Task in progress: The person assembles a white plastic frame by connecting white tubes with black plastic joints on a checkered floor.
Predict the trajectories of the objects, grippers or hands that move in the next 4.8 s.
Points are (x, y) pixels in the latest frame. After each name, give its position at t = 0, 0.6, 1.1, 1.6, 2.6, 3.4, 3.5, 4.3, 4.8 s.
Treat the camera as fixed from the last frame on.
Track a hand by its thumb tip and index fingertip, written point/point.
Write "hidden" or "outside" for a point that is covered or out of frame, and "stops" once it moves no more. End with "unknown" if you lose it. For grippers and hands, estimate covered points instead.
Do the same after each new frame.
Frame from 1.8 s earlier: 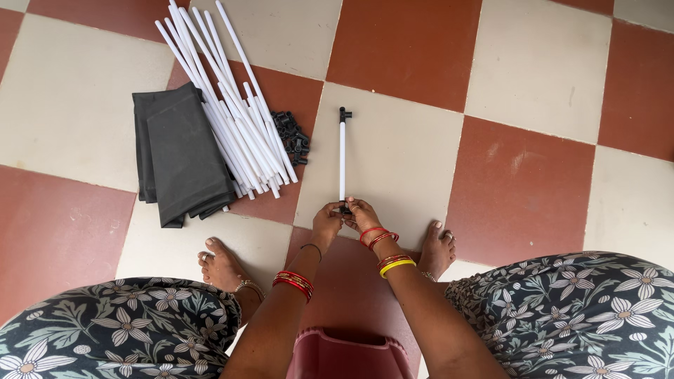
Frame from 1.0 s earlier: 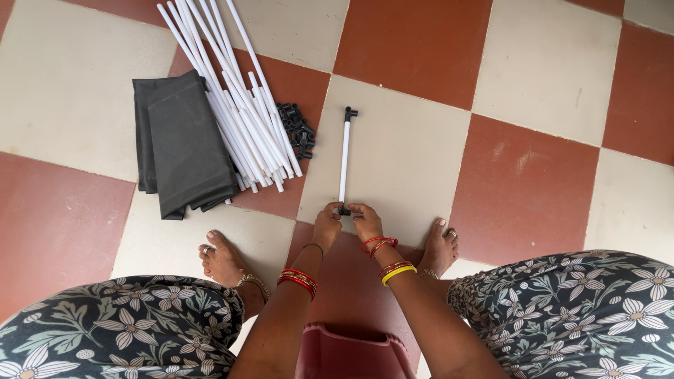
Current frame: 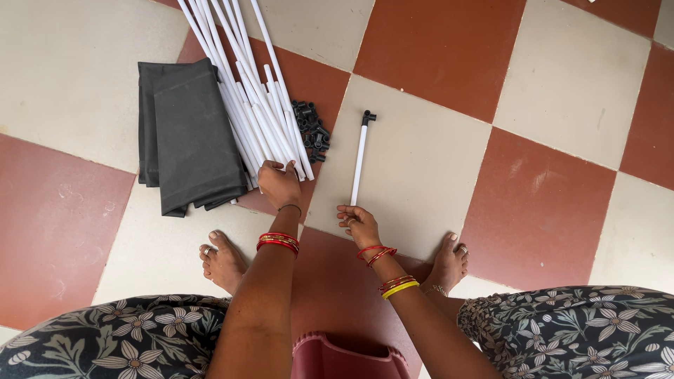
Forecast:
left hand: (291, 163)/(280, 169) (291, 178)/(285, 165) (282, 171)/(276, 155) (283, 169)/(274, 163) (321, 222)/(329, 212) (332, 225)/(341, 217) (334, 227)/(343, 217) (348, 230)/(347, 231) (346, 225)/(346, 228)
right hand: (347, 217)/(339, 210) (342, 216)/(335, 209) (343, 215)/(336, 208) (345, 212)/(337, 205) (386, 211)/(381, 200) (382, 211)/(376, 202) (374, 208)/(367, 201) (346, 229)/(352, 227) (345, 224)/(350, 225)

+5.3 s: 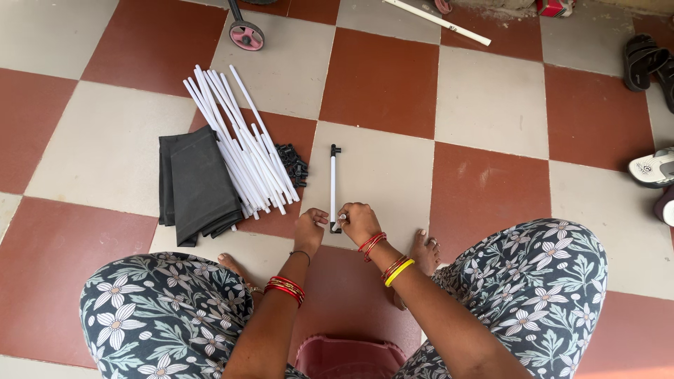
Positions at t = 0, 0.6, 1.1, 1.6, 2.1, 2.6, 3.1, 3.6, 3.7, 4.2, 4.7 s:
white tube with black end joints: (333, 188) (313, 173) (306, 160) (313, 163) (325, 166) (305, 160) (329, 159) (324, 167) (330, 170) (350, 175) (349, 192)
short white plastic tube: (338, 222) (346, 205) (340, 206) (339, 213) (337, 219) (332, 200) (335, 214) (346, 210) (348, 208) (345, 207) (338, 220)
left hand: (317, 230)/(327, 218) (308, 195)/(304, 203) (295, 184)/(302, 196) (300, 181)/(302, 197) (307, 182)/(308, 197) (292, 177)/(296, 191) (308, 176)/(309, 189) (311, 183)/(318, 199) (307, 187)/(319, 197) (332, 222)/(336, 203) (333, 230)/(336, 221)
right hand: (341, 221)/(341, 216) (362, 197)/(360, 191) (370, 207)/(367, 201) (357, 219)/(353, 208) (352, 219)/(346, 230) (342, 207)/(344, 196) (347, 214)/(348, 227) (353, 208)/(356, 221) (355, 203)/(360, 216) (351, 208)/(356, 212) (341, 228)/(341, 215)

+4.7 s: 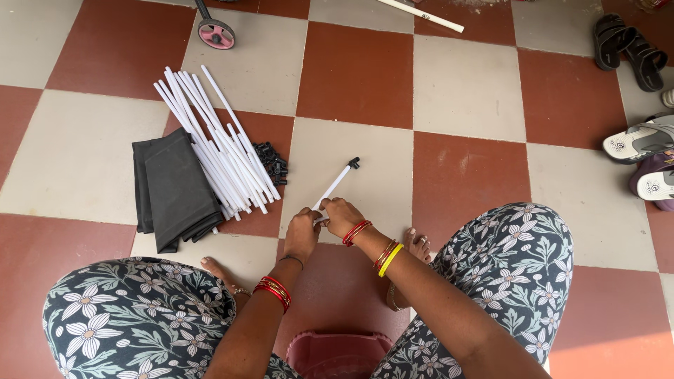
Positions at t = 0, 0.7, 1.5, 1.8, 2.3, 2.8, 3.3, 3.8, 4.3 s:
left hand: (317, 226)/(320, 216) (314, 223)/(312, 220) (302, 222)/(302, 218) (277, 211)/(277, 212) (260, 196)/(258, 197) (258, 191)/(249, 197) (256, 199)/(251, 202) stops
right hand: (326, 223)/(325, 210) (317, 218)/(316, 210) (342, 214)/(324, 199) (310, 187)/(307, 183) (299, 185)/(297, 182) (308, 185)/(297, 181) (314, 185)/(302, 182) stops

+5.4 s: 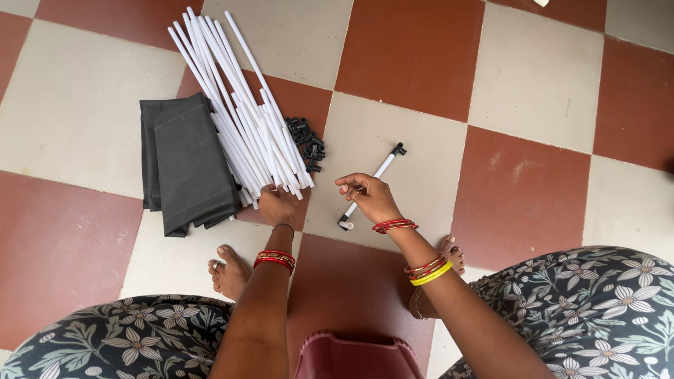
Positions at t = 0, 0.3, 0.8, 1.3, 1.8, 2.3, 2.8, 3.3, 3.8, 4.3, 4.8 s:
white tube with black end joints: (374, 180) (374, 180) (374, 180) (368, 201) (359, 207) (358, 209) (357, 209) (360, 207) (361, 206) (377, 178) (377, 155)
short white plastic tube: (347, 225) (347, 225) (347, 225) (340, 237) (323, 241) (319, 242) (318, 241) (319, 240) (320, 239) (336, 232) (352, 249)
short white plastic tube: hidden (314, 150) (375, 188) (422, 184) (422, 177) (414, 176) (414, 175) (411, 175) (412, 177) (437, 161) (437, 154)
left hand: (279, 186)/(276, 189) (305, 196)/(305, 187) (336, 219)/(342, 208) (353, 243)/(342, 235) (322, 241)/(325, 243) (320, 243)/(321, 241) (322, 242)/(322, 240) (322, 241)/(323, 239) (329, 245)/(328, 244) (337, 251)/(329, 246) (334, 224)/(322, 211)
right hand: (354, 192)/(339, 184) (354, 191)/(347, 179) (390, 172)/(394, 159) (429, 174)/(431, 171) (429, 170)/(429, 171) (420, 163)/(423, 167) (422, 161)/(425, 166) (411, 163)/(413, 165) (416, 169)/(419, 168) (429, 167)/(440, 159) (431, 171)/(439, 156)

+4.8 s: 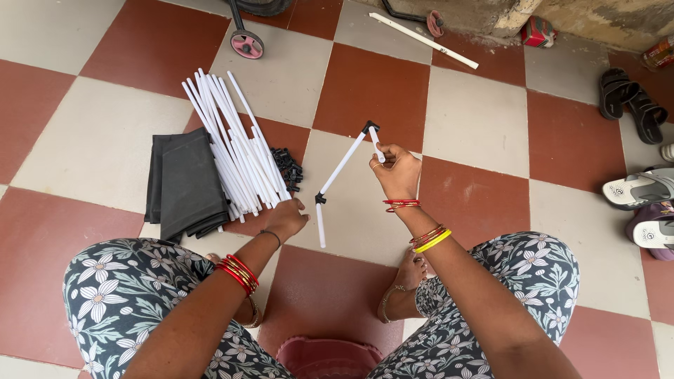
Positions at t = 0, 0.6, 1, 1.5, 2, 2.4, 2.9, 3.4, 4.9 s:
white tube with black end joints: (343, 162) (304, 165) (270, 185) hidden hidden hidden hidden (280, 210) (340, 182)
short white plastic tube: (321, 225) (349, 191) (302, 226) (297, 228) (291, 234) (294, 231) (297, 234) (302, 241) (300, 228)
short white plastic tube: (377, 145) (338, 155) (318, 163) (324, 167) (324, 173) (324, 165) (326, 171) (330, 173) (383, 165)
left hand: (310, 218)/(301, 208) (280, 143)/(279, 147) (266, 136)/(280, 150) (283, 128)/(287, 155) (294, 126)/(300, 152) (287, 124)/(296, 149) (299, 124)/(305, 150) (297, 134)/(306, 142) (300, 230)/(301, 242)
right hand: (374, 157)/(379, 148) (360, 168)/(357, 159) (342, 175)/(338, 166) (332, 180)/(335, 163) (337, 175)/(319, 189) (343, 181)/(339, 170) (339, 180)/(337, 191) (341, 174)/(336, 188) (387, 159)/(379, 159)

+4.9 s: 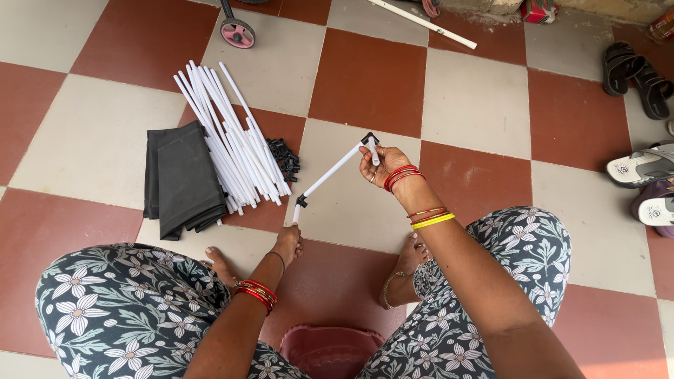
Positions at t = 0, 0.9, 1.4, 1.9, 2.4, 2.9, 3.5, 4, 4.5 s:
white tube with black end joints: (333, 171) (339, 179) (331, 184) (332, 182) (330, 173) (330, 176) (325, 182) (327, 184) (331, 183)
short white plastic tube: (296, 219) (312, 219) (318, 220) (319, 220) (316, 214) (318, 214) (319, 212) (313, 208) (311, 212)
short white plastic tube: (374, 152) (387, 148) (358, 139) (360, 139) (356, 132) (358, 130) (356, 127) (356, 128) (354, 132)
black plastic joint: hidden hidden hidden hidden hidden (298, 161) (307, 157) (316, 166) (328, 190)
left hand: (295, 222)/(297, 233) (310, 221)/(313, 221) (314, 220)/(320, 223) (317, 219)/(320, 225) (311, 211)/(317, 217) (314, 211)/(321, 216) (316, 207)/(322, 214) (306, 205)/(313, 202) (304, 219)/(309, 204)
right hand: (378, 145)/(370, 145) (324, 217)/(312, 214) (328, 214)/(318, 213) (314, 180)/(309, 180) (305, 170)/(301, 156) (299, 170)/(299, 152) (307, 159)/(306, 153) (319, 170)/(312, 163) (329, 182)/(328, 179)

